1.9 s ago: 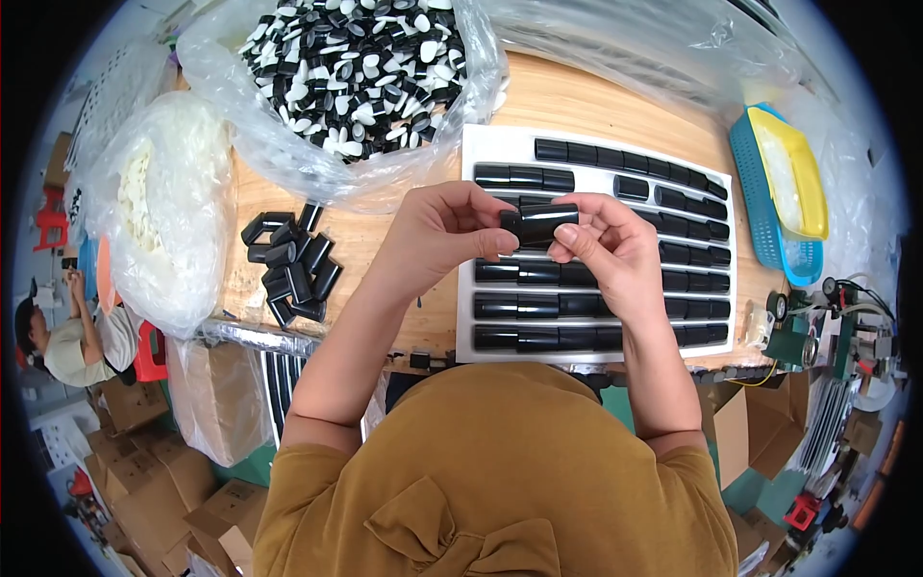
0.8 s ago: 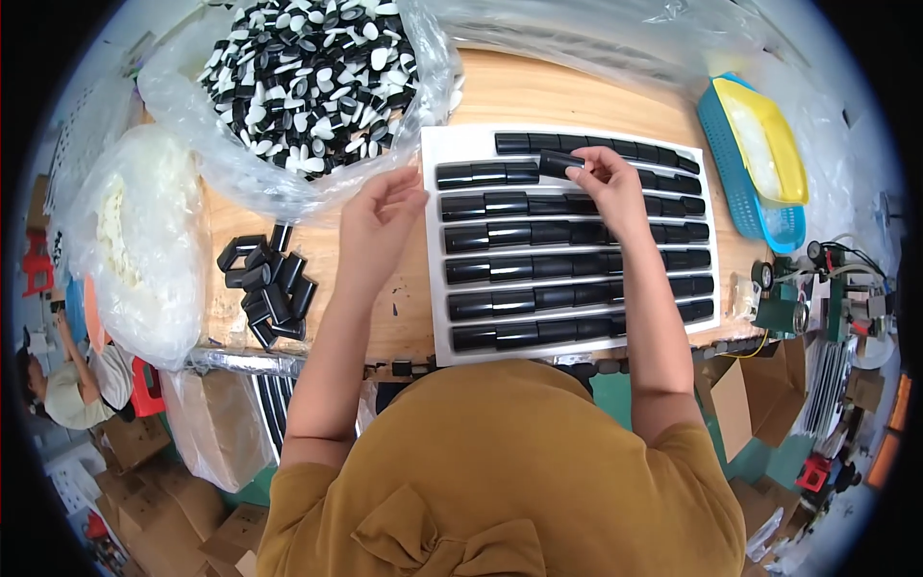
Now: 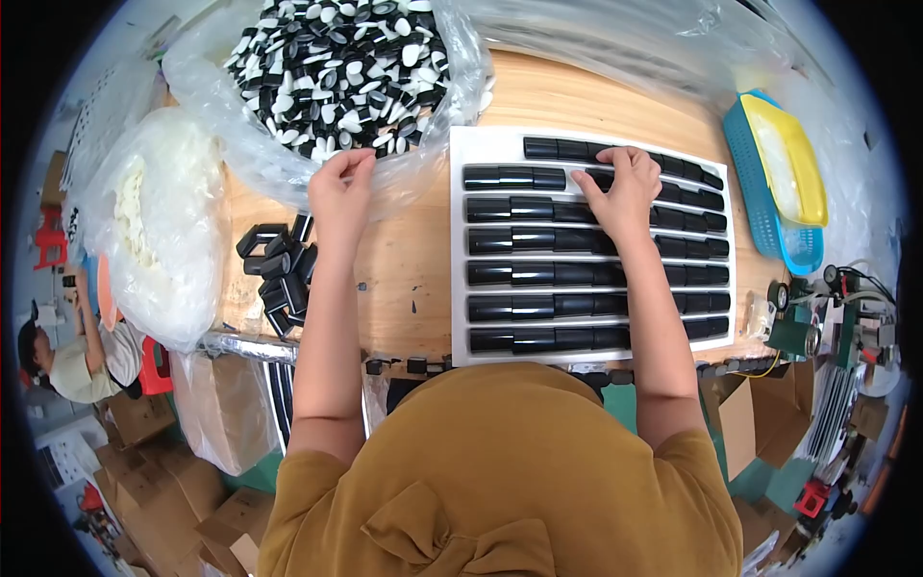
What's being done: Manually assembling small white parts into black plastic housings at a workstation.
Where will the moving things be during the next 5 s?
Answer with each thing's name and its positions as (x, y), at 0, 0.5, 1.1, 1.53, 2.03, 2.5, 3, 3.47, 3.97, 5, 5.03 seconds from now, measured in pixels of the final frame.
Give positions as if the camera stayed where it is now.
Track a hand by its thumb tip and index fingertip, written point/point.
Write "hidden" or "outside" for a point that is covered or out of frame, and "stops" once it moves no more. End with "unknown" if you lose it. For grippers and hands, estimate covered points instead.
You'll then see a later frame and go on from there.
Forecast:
black plastic housing: (549, 179) (548, 178) (530, 202) (524, 225) (524, 235) (527, 240) (518, 244) (568, 178) hidden hidden hidden
white insert with black base: hidden (382, 148) (466, 220) (486, 231) (487, 233) hidden hidden hidden hidden hidden hidden
white insert with black base: hidden hidden hidden hidden hidden hidden hidden hidden (360, 152) (416, 183) (421, 186)
left hand: (372, 158)/(371, 155) (393, 146)/(388, 138) (474, 237)/(483, 208) (487, 250)/(491, 218) (483, 252)/(487, 218) (494, 253)/(496, 223) (491, 253)/(496, 224) (429, 192)/(429, 175) (355, 154)/(359, 144) (412, 198)/(410, 182) (415, 199)/(414, 183)
right hand: (582, 176)/(600, 162) (546, 180)/(568, 178) (543, 202)/(541, 186) (537, 229)/(530, 210) (540, 241)/(536, 218) (546, 247)/(541, 224) (534, 247)/(530, 223) (581, 182)/(582, 164) (527, 184)/(533, 168) (515, 180)/(537, 176) (514, 180)/(537, 175)

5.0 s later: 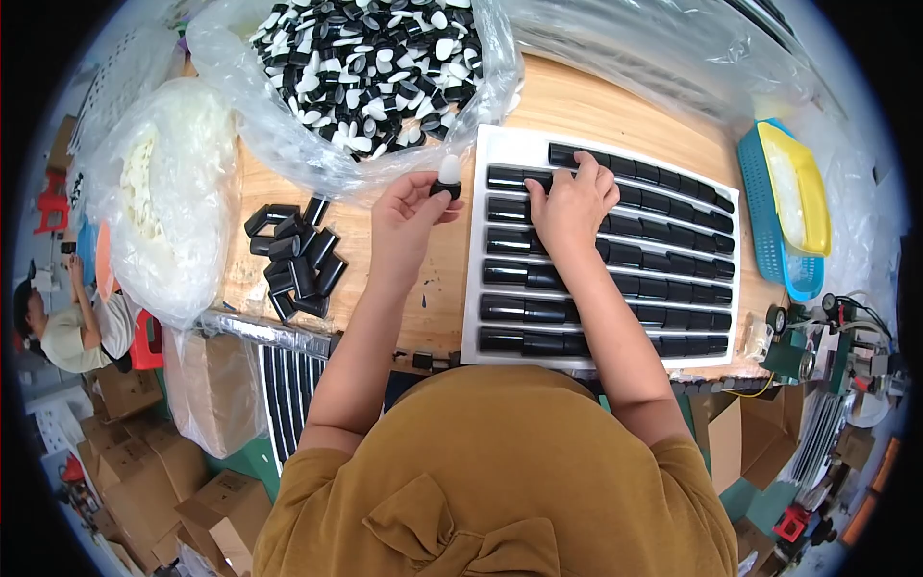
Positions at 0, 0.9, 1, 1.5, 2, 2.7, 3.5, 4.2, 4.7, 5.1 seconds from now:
black plastic housing: (539, 182) (556, 212) (549, 221) (548, 230) (540, 238) (548, 178) stops
black plastic housing: (505, 177) (505, 177) (505, 177) (505, 177) (505, 177) (505, 177) (504, 178) (539, 207) (540, 224) (542, 220)
white insert with black base: (447, 180) (505, 213) (507, 222) (510, 225) hidden hidden hidden hidden hidden hidden
white insert with black base: hidden hidden hidden hidden hidden hidden (392, 135) (485, 214) (501, 223) (502, 217)
left hand: (439, 193)/(440, 177) (489, 222)/(493, 199) (494, 229)/(501, 206) (508, 237)/(515, 214) (514, 241)/(521, 223) (443, 184)/(448, 172) (398, 140)/(393, 127) (493, 228)/(488, 209) (505, 242)/(511, 196) (498, 235)/(502, 204)
right hand: (536, 184)/(558, 182) (565, 219)/(562, 196) (560, 229)/(556, 203) (561, 238)/(559, 207) (553, 244)/(550, 218) (556, 187)/(562, 167) (515, 189)/(518, 167) (546, 209)/(540, 190) (547, 228)/(542, 206) (551, 227)/(545, 204)

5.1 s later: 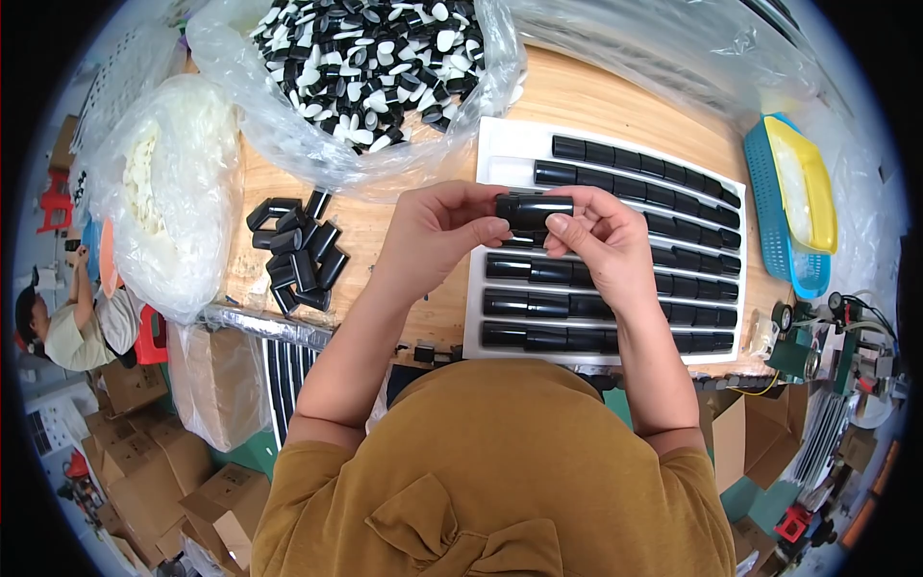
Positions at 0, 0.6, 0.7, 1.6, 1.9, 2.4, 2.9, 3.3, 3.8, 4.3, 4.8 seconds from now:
black plastic housing: (544, 212) (541, 217) (536, 219) (515, 169) stops
black plastic housing: (730, 198) (730, 198) (730, 198) (730, 198) (726, 196) (722, 194) (707, 184) (707, 181) (576, 202) (554, 225) (560, 220)
black plastic housing: (712, 186) (712, 186) (712, 186) (712, 186) (712, 186) (707, 185) (688, 178) (678, 175) stops
row of black plastic housings: (633, 160) (633, 160) (633, 160) (633, 160) (633, 160) (627, 161) (601, 155) (587, 152) stops
white insert with black base: hidden hidden hidden hidden hidden hidden (393, 124) (389, 135) (519, 201) (517, 222) (524, 217)
left hand: (499, 227)/(503, 196) (513, 231)/(515, 205) (509, 230)/(512, 204) (426, 176)/(430, 166) (365, 171)/(367, 162) (354, 151)/(356, 147) (394, 142)/(385, 128) (384, 136)/(376, 131) (495, 207)/(502, 178) (513, 236)/(518, 204) (525, 236)/(529, 200)
right hand: (553, 219)/(547, 196) (551, 222)/(546, 199) (547, 223)/(542, 201) (548, 161)/(535, 145) (714, 176)/(729, 174) (726, 189)/(739, 201) (709, 178)/(721, 182) (706, 177)/(717, 184) (588, 205)/(583, 189) (563, 231)/(562, 207) (569, 227)/(565, 201)

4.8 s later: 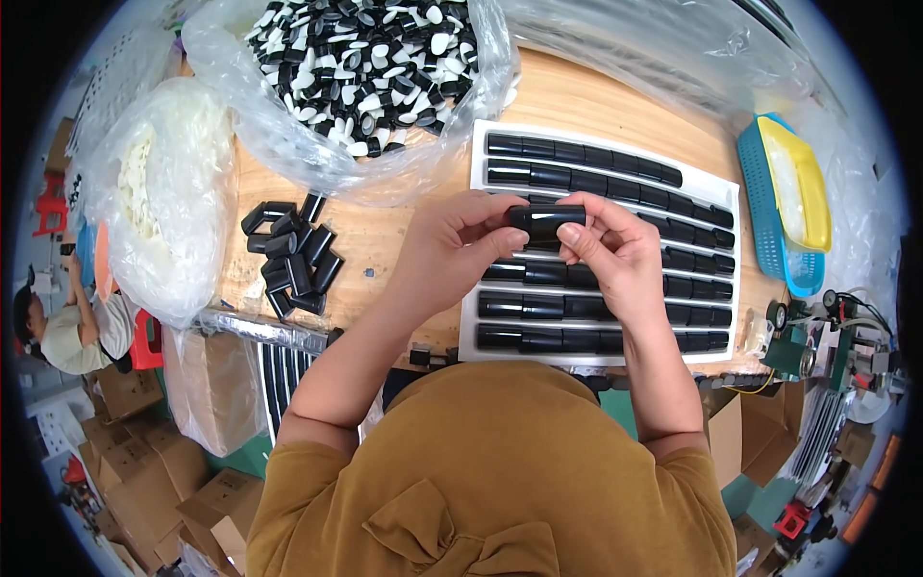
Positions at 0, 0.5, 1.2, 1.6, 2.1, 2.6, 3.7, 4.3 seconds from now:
black plastic housing: (555, 222) (571, 210) (555, 223) (554, 208) (726, 196) (722, 193) stops
black plastic housing: (671, 176) (671, 176) (671, 176) (671, 176) (671, 176) (671, 176) (578, 214) (573, 222)
white insert with black base: hidden hidden hidden hidden (384, 139) (369, 122) (538, 215) (536, 220)
left hand: (520, 238)/(523, 203) (515, 228)/(520, 194) (530, 239)/(536, 206) (506, 199)/(511, 182) (392, 151)/(386, 142) (361, 131)/(365, 119) (534, 229)/(538, 203) (540, 237)/(545, 211)
right hand: (564, 229)/(559, 203) (576, 217)/(571, 193) (564, 232)/(562, 202) (575, 214)/(574, 196) (733, 194)/(744, 204) (718, 185)/(728, 192) (589, 218)/(589, 195) (583, 231)/(580, 202)

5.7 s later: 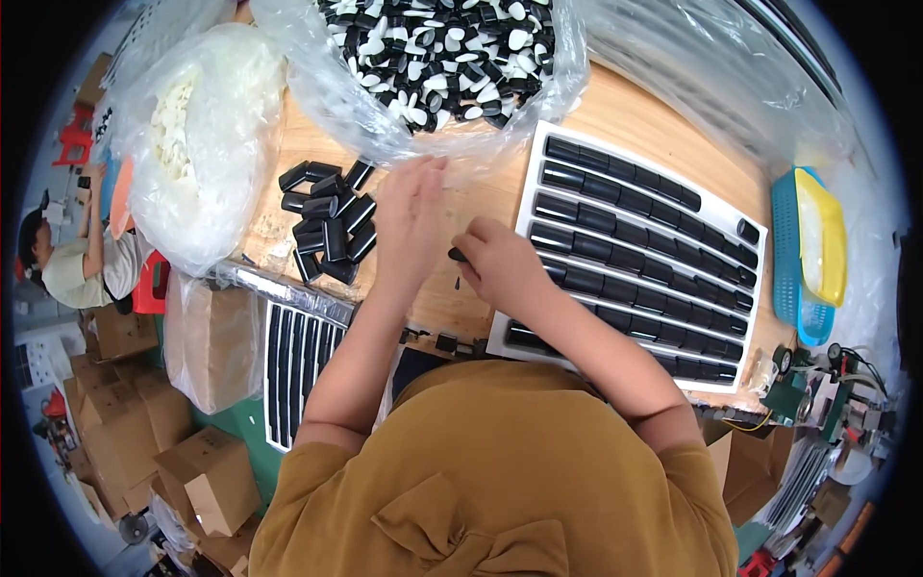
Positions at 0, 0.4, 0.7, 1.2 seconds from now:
black plastic housing: (460, 254) (488, 238) (507, 227) (548, 205)
left hand: (442, 183)/(444, 168) (511, 212)/(518, 180) (516, 212)/(518, 181) (485, 196)/(497, 185)
right hand: (468, 262)/(462, 245) (463, 269)/(453, 244) (463, 270)/(455, 243) (554, 207)/(562, 191)

